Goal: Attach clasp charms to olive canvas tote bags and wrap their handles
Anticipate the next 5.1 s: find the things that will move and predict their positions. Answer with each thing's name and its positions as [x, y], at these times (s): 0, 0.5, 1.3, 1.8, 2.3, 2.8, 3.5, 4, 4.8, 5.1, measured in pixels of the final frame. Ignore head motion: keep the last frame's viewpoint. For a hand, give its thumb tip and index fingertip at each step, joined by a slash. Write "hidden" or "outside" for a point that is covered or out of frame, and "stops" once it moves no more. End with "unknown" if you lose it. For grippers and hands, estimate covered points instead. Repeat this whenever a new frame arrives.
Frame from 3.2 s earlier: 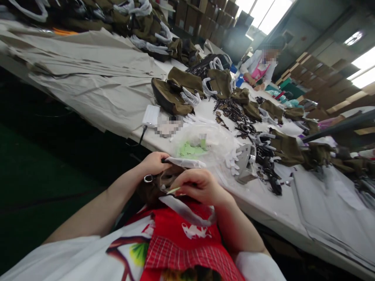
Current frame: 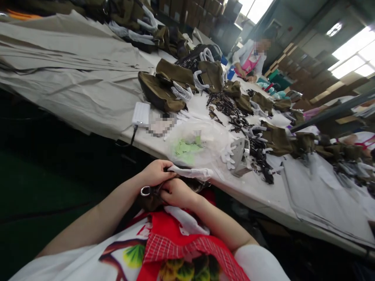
olive canvas tote bag with white-wrapped handles: [161, 195] [182, 196] [181, 196] [190, 192] [191, 191] [192, 190] [193, 190] [191, 187] [180, 187] [184, 190]
left hand: [177, 174]/[175, 175] [174, 180]/[181, 173] [173, 185]/[180, 179] [184, 176]/[181, 177] [185, 175]/[182, 174] [186, 176]/[181, 174] [184, 177]/[183, 175] [182, 177]/[184, 176] [173, 170]/[174, 171] [178, 182]/[180, 186]
right hand: [162, 193]/[162, 197] [166, 189]/[165, 194] [184, 177]/[181, 183] [230, 173]/[227, 173] [236, 181]/[234, 182] [245, 181]/[244, 179] [287, 186]/[288, 188] [222, 166]/[221, 165] [192, 159]/[188, 160] [188, 148]/[186, 149]

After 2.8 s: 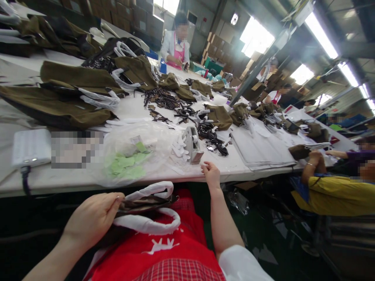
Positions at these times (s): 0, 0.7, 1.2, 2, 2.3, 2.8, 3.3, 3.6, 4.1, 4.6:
olive canvas tote bag with white-wrapped handles: [141, 209] [142, 208] [137, 206] [115, 218] [124, 217] [121, 209] [119, 205] [118, 227] [102, 232] [104, 232]
left hand: [121, 200]/[122, 198] [122, 202]/[126, 198] [118, 203]/[126, 198] [100, 202]/[108, 200] [109, 214]/[119, 215] [105, 202]/[117, 200] [111, 204]/[115, 209] [103, 213]/[111, 218] [90, 207]/[101, 209] [91, 207]/[101, 210]
right hand: [202, 165]/[202, 164] [223, 157]/[226, 158] [150, 170]/[153, 168] [116, 178]/[115, 181] [107, 168]/[108, 169] [96, 186]/[94, 189] [128, 194]/[126, 196] [108, 207]/[113, 216] [104, 214]/[102, 225] [107, 214]/[104, 225]

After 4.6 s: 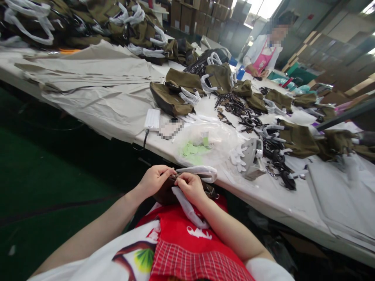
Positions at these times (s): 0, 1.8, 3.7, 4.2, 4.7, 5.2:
olive canvas tote bag with white-wrapped handles: [175, 191] [187, 184] hidden [195, 188] [188, 189] [188, 189]
coiled black strap with clasps: hidden hidden [278, 139] [212, 153] [207, 158] [205, 160]
left hand: [174, 170]/[175, 175] [187, 165]/[183, 161] [273, 142]/[272, 139] [203, 153]/[207, 157] [207, 162]/[209, 157] [197, 146]/[201, 147]
right hand: [179, 180]/[175, 186] [188, 171]/[183, 176] unknown

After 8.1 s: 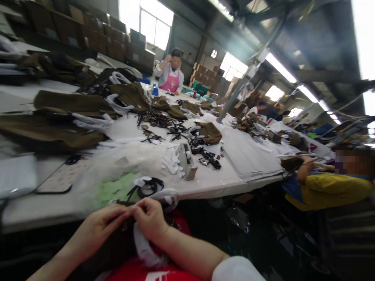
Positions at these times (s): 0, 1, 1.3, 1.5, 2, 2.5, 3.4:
right hand: [129, 211]/[131, 213] [139, 213]/[140, 200] [136, 213]/[134, 215] [132, 219]/[131, 221] [130, 220]/[128, 224] [132, 222]/[130, 225] unknown

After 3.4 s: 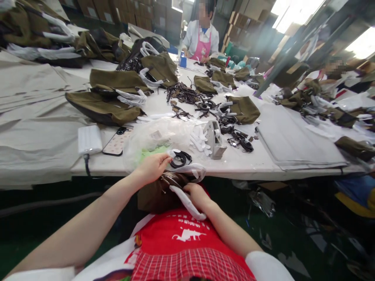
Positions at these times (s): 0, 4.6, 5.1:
leopard-print clasp charm with black cord: hidden [231, 145] [237, 139]

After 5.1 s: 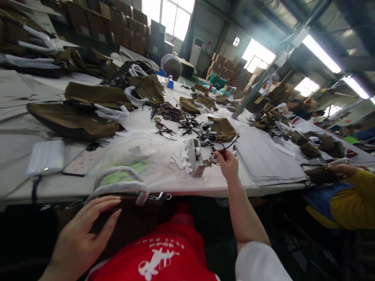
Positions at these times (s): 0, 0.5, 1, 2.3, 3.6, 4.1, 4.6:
olive canvas tote bag with white-wrapped handles: [123, 220] [100, 222] [100, 222] [100, 222] [104, 225] [105, 231] [101, 232]
leopard-print clasp charm with black cord: [214, 158] [161, 206] [147, 216] [155, 221] [156, 234] [140, 226] hidden
left hand: [115, 215]/[118, 205] [161, 219]/[161, 218] [148, 213]/[150, 216] [153, 224]/[154, 228] [146, 200]/[144, 202] [137, 189]/[139, 187] [132, 194]/[132, 195]
right hand: [217, 153]/[217, 152] [171, 192]/[167, 195] [170, 195]/[166, 201] [158, 226]/[160, 231] [150, 216]/[156, 226] [131, 212]/[131, 221] unknown

